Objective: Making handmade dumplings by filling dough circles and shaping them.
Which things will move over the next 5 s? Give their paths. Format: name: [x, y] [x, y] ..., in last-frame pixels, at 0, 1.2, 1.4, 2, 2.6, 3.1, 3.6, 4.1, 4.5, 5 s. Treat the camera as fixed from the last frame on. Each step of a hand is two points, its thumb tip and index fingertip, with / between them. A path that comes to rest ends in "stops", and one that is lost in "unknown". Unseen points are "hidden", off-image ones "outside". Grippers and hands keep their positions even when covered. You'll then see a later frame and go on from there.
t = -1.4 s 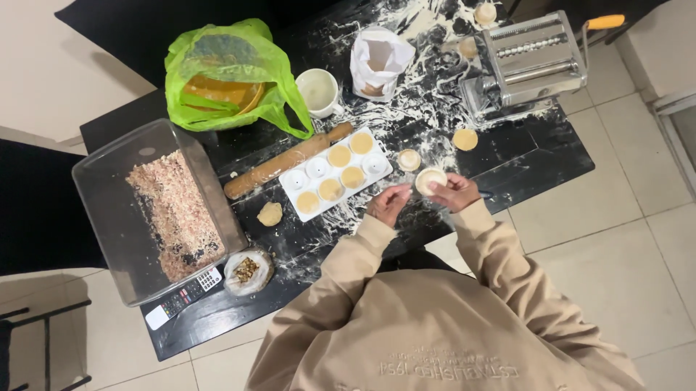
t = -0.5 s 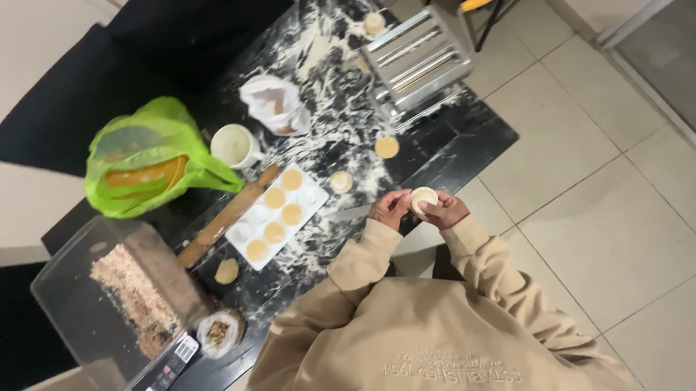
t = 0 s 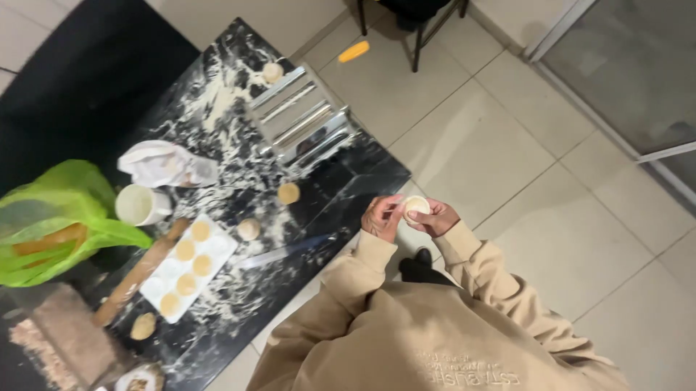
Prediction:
round filled dumpling: [415, 209] [496, 88] [493, 54] [428, 4] [341, 55] [318, 77] [252, 38] stops
left hand: [399, 206]/[395, 198] [515, 77]/[515, 48] [517, 27]/[509, 2] outside [345, 22]/[328, 24] [325, 36]/[310, 43] [324, 29]/[313, 42] [366, 82]/[355, 95] [437, 194]/[428, 206] [402, 253]/[392, 263]
right hand: [413, 212]/[408, 206] [502, 78]/[487, 77] [500, 40]/[483, 43] outside [335, 39]/[331, 45] [309, 68]/[307, 69] [289, 67]/[289, 66] [301, 99]/[293, 104] [361, 190]/[350, 193] [342, 220]/[332, 216]

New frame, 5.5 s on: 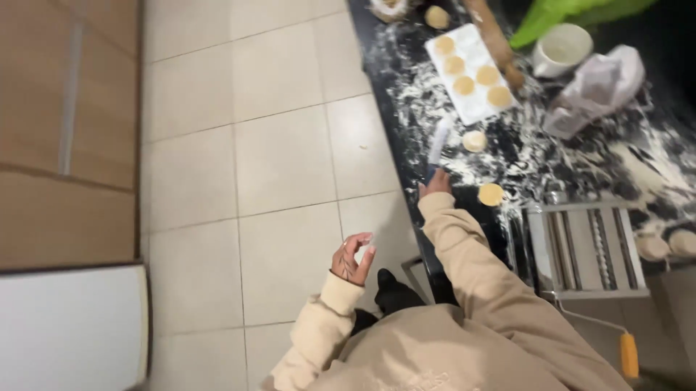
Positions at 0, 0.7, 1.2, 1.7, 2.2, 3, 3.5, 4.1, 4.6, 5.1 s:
round filled dumpling: [474, 141] [474, 141] [474, 141] [493, 151] [502, 149] [527, 155] [546, 154] [548, 166] [567, 195] [592, 306]
knife with dark blue handle: [434, 161] [502, 198] [495, 200] [495, 200] [495, 214] [467, 161] stops
left hand: [372, 252]/[369, 238] [467, 159]/[468, 150] [484, 158]/[506, 137] [474, 160]/[507, 156] [484, 163]/[496, 156] [510, 174]/[523, 165] [530, 161]/[552, 139] [538, 161]/[558, 155] [558, 182]/[571, 188] [573, 309]/[612, 290]
right hand: [419, 187]/[434, 168] [491, 213]/[512, 205] [492, 214]/[508, 202] [492, 213]/[508, 199] [490, 219]/[510, 213] [515, 165]/[518, 160] [524, 177]/[528, 170] [523, 189]/[529, 181] [540, 212]/[543, 206] [579, 310]/[578, 298]

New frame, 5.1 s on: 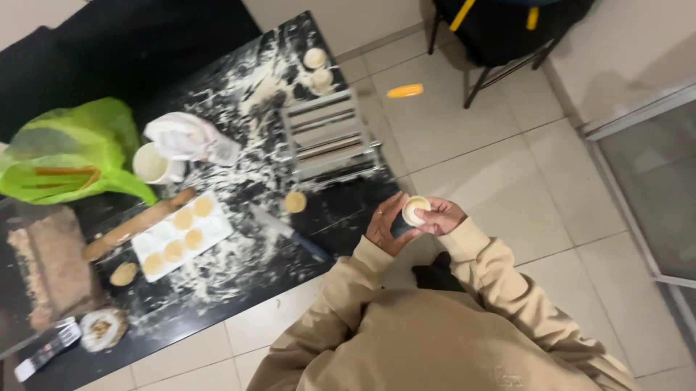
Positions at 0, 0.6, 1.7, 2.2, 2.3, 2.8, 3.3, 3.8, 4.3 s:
round filled dumpling: [415, 211] [500, 232] [436, 74] [371, 58] [365, 57] [361, 41] [361, 29] [354, 40] [358, 43]
left hand: [416, 232]/[400, 199] [515, 250]/[514, 213] [459, 61]/[421, 47] [403, 74]/[382, 72] [391, 75]/[374, 78] [368, 41]/[348, 39] [362, 34]/[351, 29] [360, 55]/[352, 54] [363, 33]/[354, 45]
right hand: [420, 210]/[411, 205] [503, 232]/[494, 225] [438, 66]/[428, 71] [369, 49]/[365, 58] [363, 45]/[358, 57] [362, 39]/[354, 50] [361, 25]/[353, 38] [354, 23]/[345, 34] [357, 25]/[350, 38]

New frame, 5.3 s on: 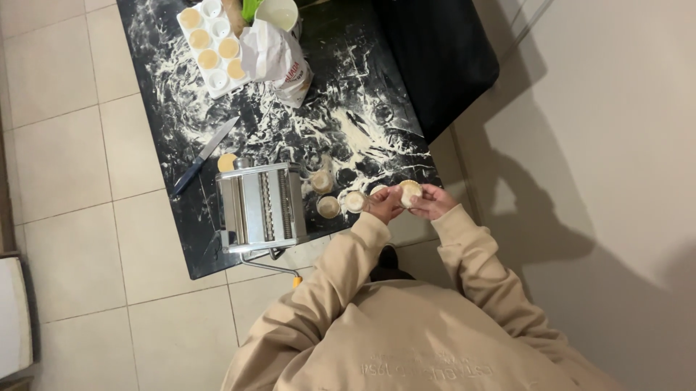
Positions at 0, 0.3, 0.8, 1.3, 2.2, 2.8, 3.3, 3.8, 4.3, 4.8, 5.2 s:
round filled dumpling: [410, 193] [414, 192] [417, 190] [431, 177] [501, 139] stops
round filled dumpling with yellow base: [227, 163] [227, 163] [227, 163] [227, 163] [227, 163] [227, 163] [227, 163] [271, 155] [277, 162] [260, 161] [255, 154]
left hand: [400, 189]/[403, 190] [395, 195]/[396, 190] [362, 198]/[366, 192] [332, 214]/[337, 204] [135, 312]/[142, 298] [129, 235]/[143, 227] [217, 159]/[218, 149] [276, 169]/[288, 149] [282, 173]/[295, 162] [266, 171]/[276, 168] [266, 168]/[273, 163]
right hand: [414, 196]/[411, 187] [417, 189]/[414, 185] [414, 185]/[416, 182] [415, 175]/[418, 168] [189, 266]/[193, 251] [244, 181]/[250, 161] [251, 172]/[259, 165] [261, 195]/[271, 192] [268, 184]/[280, 184] [272, 164]/[286, 164] [262, 152]/[275, 155]

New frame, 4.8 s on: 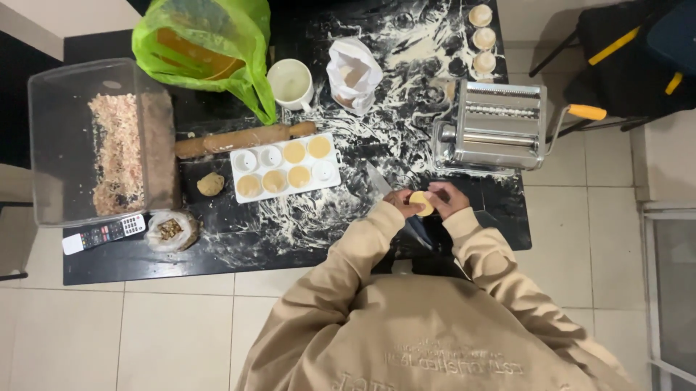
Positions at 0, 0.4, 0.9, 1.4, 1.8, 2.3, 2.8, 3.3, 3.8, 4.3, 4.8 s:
round filled dumpling with yellow base: [421, 203] [416, 202] [412, 201] [410, 193] [414, 198] [412, 205] [411, 198] [412, 201] [413, 199] [410, 199] [409, 206]
left hand: [425, 208]/[420, 200] [419, 207]/[413, 201] [415, 205]/[410, 198] [412, 200]/[411, 186] [402, 204]/[404, 181] [399, 202]/[402, 200] [409, 205]/[410, 195] [411, 205]/[412, 197] [412, 205]/[413, 199] [413, 203]/[412, 190] [411, 205]/[409, 194]
right hand: [427, 195]/[431, 184] [419, 192]/[424, 184] [419, 194]/[427, 181] [437, 187]/[424, 197] [422, 197]/[411, 191] [416, 208]/[412, 192] [430, 197]/[420, 192] [428, 195]/[418, 193] [431, 196]/[424, 194] [428, 196]/[420, 196] [433, 200]/[424, 199]

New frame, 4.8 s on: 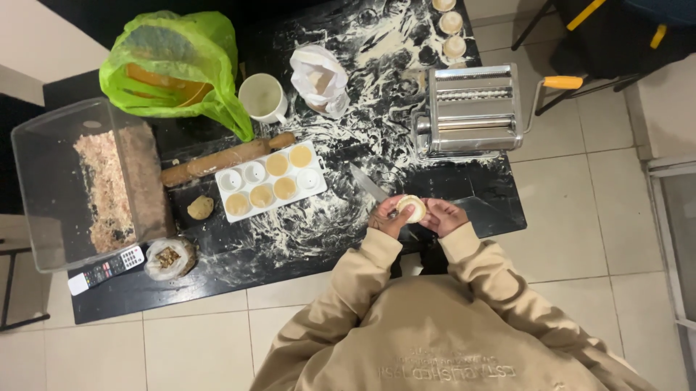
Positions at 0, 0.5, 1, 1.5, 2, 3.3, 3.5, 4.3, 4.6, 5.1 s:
round filled dumpling with yellow base: [410, 209] [458, 214] [583, 228] [652, 221] [633, 122] [428, 105] [428, 105] [428, 105] [428, 105] hidden
left hand: [412, 208]/[409, 197] [453, 216]/[446, 199] [557, 223]/[555, 212] [623, 209]/[618, 196] [589, 127]/[579, 114] [502, 182]/[486, 181] [504, 184]/[486, 183] [436, 386]/[421, 374] outside/[390, 388] [277, 325]/[269, 313]
right hand: [433, 201]/[425, 201] [456, 215]/[444, 208] [566, 231]/[555, 224] [629, 225]/[615, 217] [610, 132]/[599, 125] [420, 105]/[415, 92] [427, 102]/[420, 96] [395, 283]/[384, 271] [371, 288]/[362, 278] [297, 238]/[294, 229]

